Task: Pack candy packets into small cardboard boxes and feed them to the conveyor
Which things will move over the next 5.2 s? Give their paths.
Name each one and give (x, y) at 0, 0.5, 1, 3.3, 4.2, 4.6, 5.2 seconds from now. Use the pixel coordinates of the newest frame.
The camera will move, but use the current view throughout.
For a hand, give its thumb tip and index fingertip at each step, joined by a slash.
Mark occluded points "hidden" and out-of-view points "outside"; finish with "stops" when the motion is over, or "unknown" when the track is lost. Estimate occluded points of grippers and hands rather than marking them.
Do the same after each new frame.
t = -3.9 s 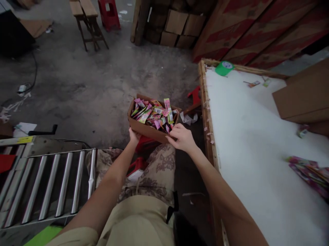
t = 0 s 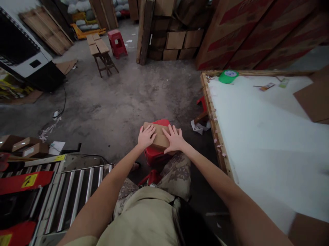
small cardboard box of candy packets: (159, 136) (156, 136) (152, 151) (99, 183) (102, 182) (83, 201) (29, 216)
left hand: (155, 134)/(156, 129) (147, 144)/(153, 143) (140, 151)/(149, 151) (92, 205)/(91, 205) (83, 203)/(84, 199) (73, 223)/(90, 204) (96, 215)/(101, 214)
right hand: (164, 152)/(162, 129) (162, 140)/(167, 123) (159, 156)/(168, 140) (111, 175)/(113, 167) (111, 175)/(112, 167) (86, 205)/(86, 177) (33, 237)/(26, 209)

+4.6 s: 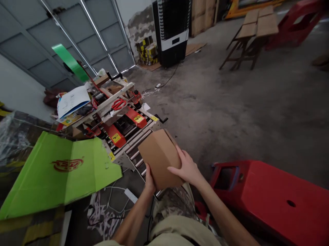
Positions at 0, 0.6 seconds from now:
small cardboard box of candy packets: (161, 159) (134, 134)
left hand: (148, 163)/(158, 163) (154, 173)/(156, 176)
right hand: (168, 168)/(176, 146) (130, 147)/(135, 129)

